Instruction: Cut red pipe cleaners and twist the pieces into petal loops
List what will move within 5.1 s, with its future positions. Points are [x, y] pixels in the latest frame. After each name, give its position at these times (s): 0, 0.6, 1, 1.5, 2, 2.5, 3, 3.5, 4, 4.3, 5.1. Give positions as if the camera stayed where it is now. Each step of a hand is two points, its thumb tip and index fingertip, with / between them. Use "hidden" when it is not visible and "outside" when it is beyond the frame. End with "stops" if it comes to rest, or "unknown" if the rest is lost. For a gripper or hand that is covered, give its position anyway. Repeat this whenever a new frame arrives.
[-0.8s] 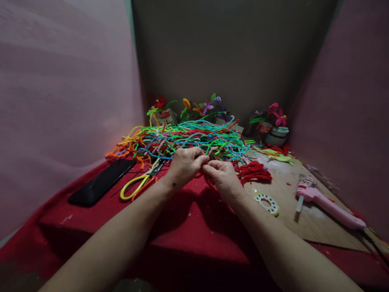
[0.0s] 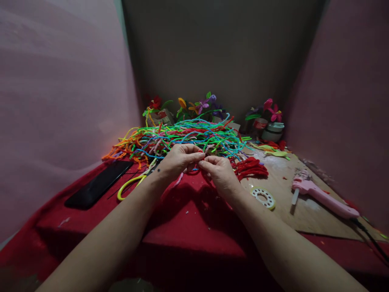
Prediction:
short red pipe cleaner piece: [202, 163] [200, 166] [208, 158] [212, 156] [208, 151] [210, 154] [210, 151] [211, 153] [211, 153] [210, 152] [206, 153]
left hand: [207, 155]/[202, 157] [205, 155]/[199, 160] [206, 163]/[204, 166] [195, 141]/[194, 145] [208, 157]/[205, 159] [211, 159]/[208, 159] [208, 155]/[207, 159] [204, 157]/[206, 160] [207, 157]/[207, 160] [207, 157]/[206, 162] [206, 158]/[204, 162]
right hand: [198, 161]/[204, 171] [196, 165]/[201, 173] [206, 154]/[208, 162] [211, 152]/[215, 158] [211, 154]/[212, 162] [211, 159]/[213, 162] [210, 157]/[212, 159] [211, 159]/[213, 162] [210, 160]/[212, 161] [210, 152]/[209, 154] [207, 155]/[209, 154]

